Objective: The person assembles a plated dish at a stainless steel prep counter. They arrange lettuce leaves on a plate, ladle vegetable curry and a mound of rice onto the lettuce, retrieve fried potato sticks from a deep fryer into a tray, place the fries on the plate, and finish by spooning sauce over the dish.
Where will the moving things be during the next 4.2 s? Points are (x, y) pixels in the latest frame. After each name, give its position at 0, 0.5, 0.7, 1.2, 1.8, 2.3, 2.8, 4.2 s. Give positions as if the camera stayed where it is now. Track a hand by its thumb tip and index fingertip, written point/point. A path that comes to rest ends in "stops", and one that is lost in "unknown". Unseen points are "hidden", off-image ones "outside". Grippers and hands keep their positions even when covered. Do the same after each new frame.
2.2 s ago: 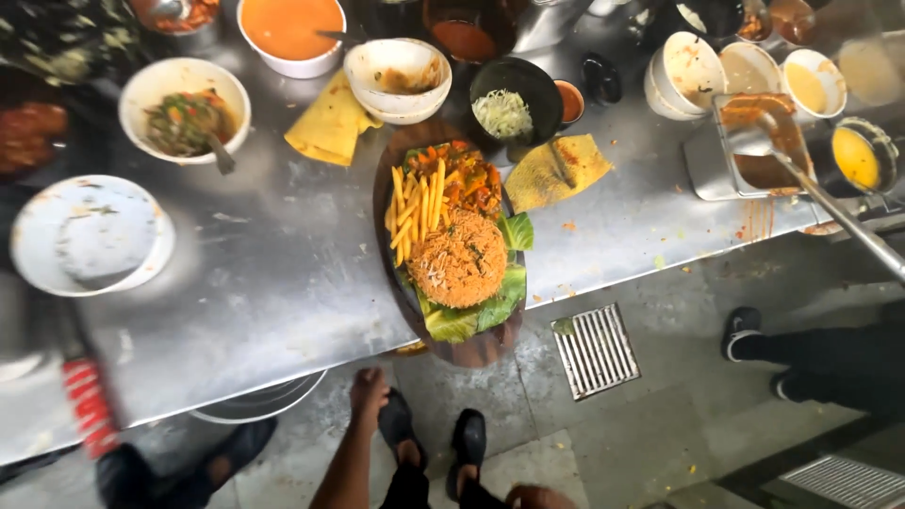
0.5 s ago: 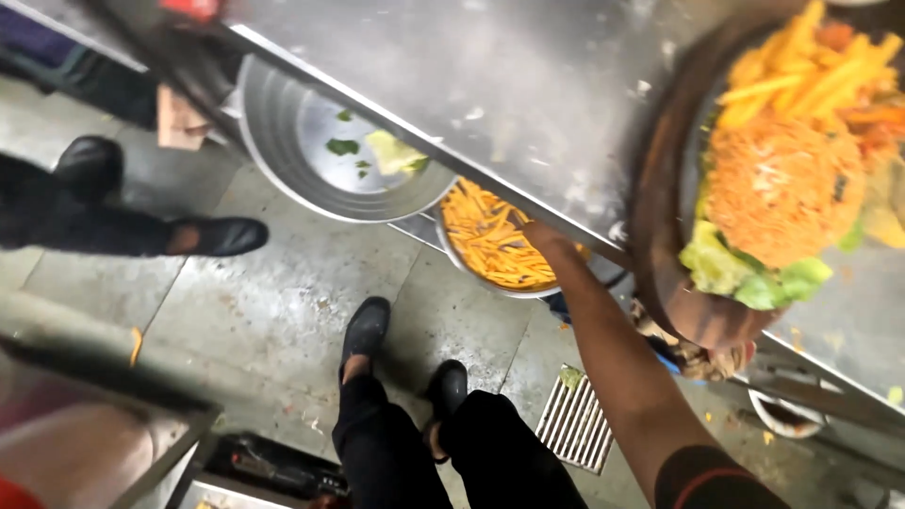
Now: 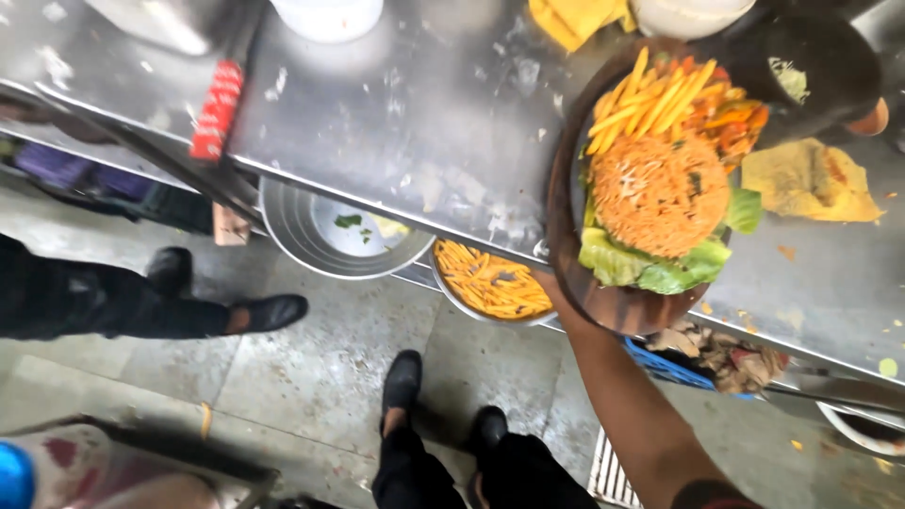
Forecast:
round fried patty: hidden (528, 301) (554, 469) (737, 272) (723, 243) (840, 299) stops
right hand: (536, 241)/(550, 233) (559, 298)/(550, 307) (593, 444)/(573, 437) (801, 262)/(785, 242) (796, 226)/(799, 216) outside outside outside

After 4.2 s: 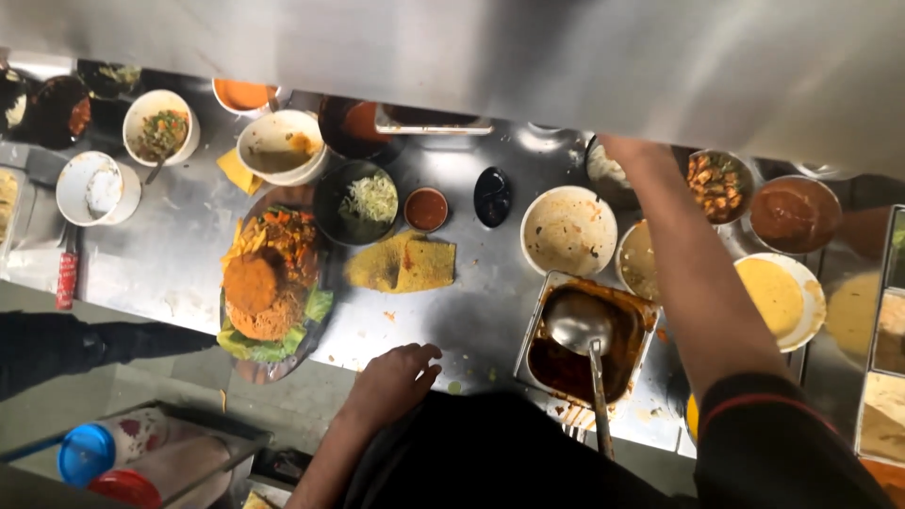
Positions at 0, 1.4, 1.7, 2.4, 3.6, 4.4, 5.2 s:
small steel bowl of white sauce: (549, 130) (549, 130) (549, 130) (549, 130) (602, 78) (252, 227) (208, 234)
left hand: (436, 369)/(435, 358) (367, 448)/(367, 444) (366, 452)/(369, 454) (322, 423)/(327, 428) (332, 427)/(339, 430) (271, 317)/(230, 292) (302, 310)/(255, 281)

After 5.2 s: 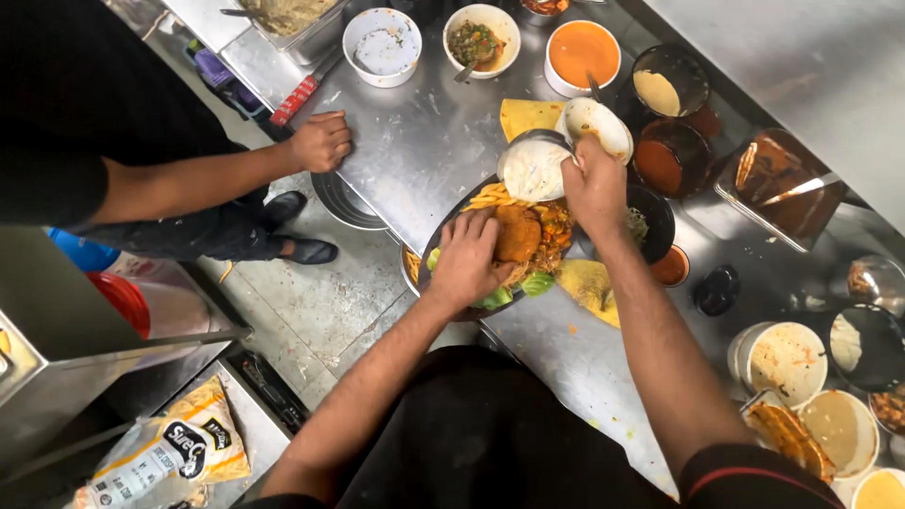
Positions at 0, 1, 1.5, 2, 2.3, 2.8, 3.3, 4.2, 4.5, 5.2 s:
small steel bowl of white sauce: (537, 167) (536, 160) (575, 160) (835, 317) (842, 281) outside stops
left hand: (511, 270)/(494, 220) (426, 297)/(426, 288) (427, 284)/(431, 276) (539, 308)/(542, 305) (581, 341)/(578, 337) (599, 352)/(598, 345) (566, 351)/(568, 344) (613, 463)/(612, 458) (647, 499)/(646, 492) (655, 220)/(654, 221)
right hand: (572, 156)/(583, 165) (573, 156)/(584, 161) (590, 186)/(585, 180) (836, 342)/(818, 343) (866, 293)/(856, 292) (683, 308)/(680, 295) (640, 324)/(635, 291) outside outside outside

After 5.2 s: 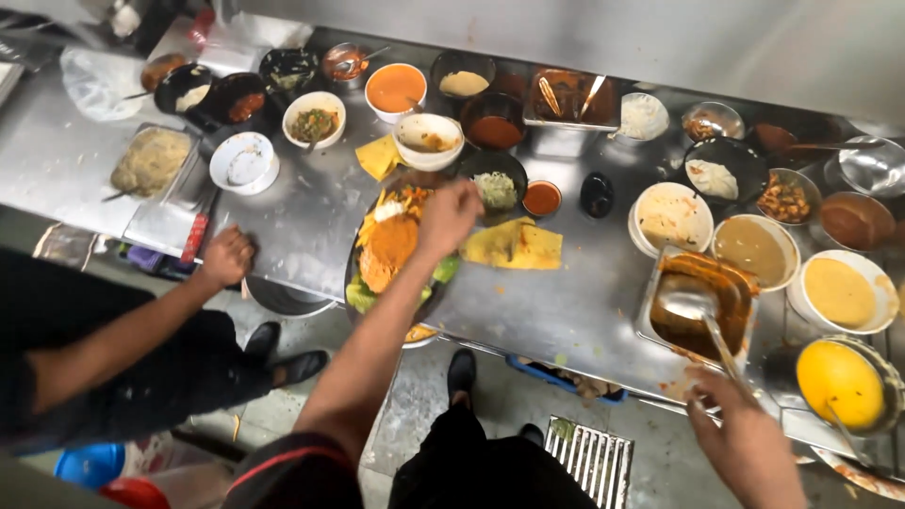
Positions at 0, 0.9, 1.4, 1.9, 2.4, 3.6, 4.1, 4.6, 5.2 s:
left hand: (475, 196)/(478, 198) (499, 121)/(485, 121) (463, 128)/(455, 131) (446, 111)/(450, 105) (511, 266)/(519, 254) (586, 377)/(597, 384) (523, 328)/(527, 321) (491, 305)/(491, 297) (573, 306)/(568, 302)
right hand: (691, 404)/(699, 375) (586, 392)/(595, 377) (562, 386)/(564, 368) (565, 375)/(569, 353) (580, 348)/(584, 331) (613, 355)/(624, 317) (570, 300)/(581, 263) (799, 189)/(798, 187) (803, 164)/(816, 170)

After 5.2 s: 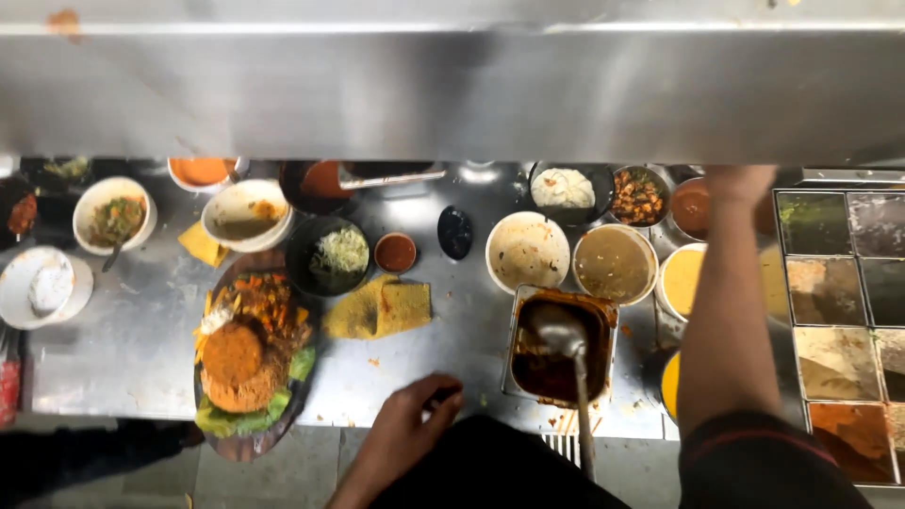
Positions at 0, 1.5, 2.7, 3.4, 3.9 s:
black bowl of red-brown sauce: hidden (208, 396) (151, 410) (162, 411) (179, 387)
steel serving spoon: hidden (125, 477) (127, 375) (42, 442) (158, 388)
left hand: (458, 399)/(456, 388) (163, 424)/(154, 410) (104, 436)/(113, 420) (116, 430)/(114, 419) (131, 413)/(145, 400)
right hand: (721, 142)/(735, 146) (303, 367)/(297, 374) (304, 310)/(308, 301) (271, 347)/(271, 336) (326, 310)/(318, 314)

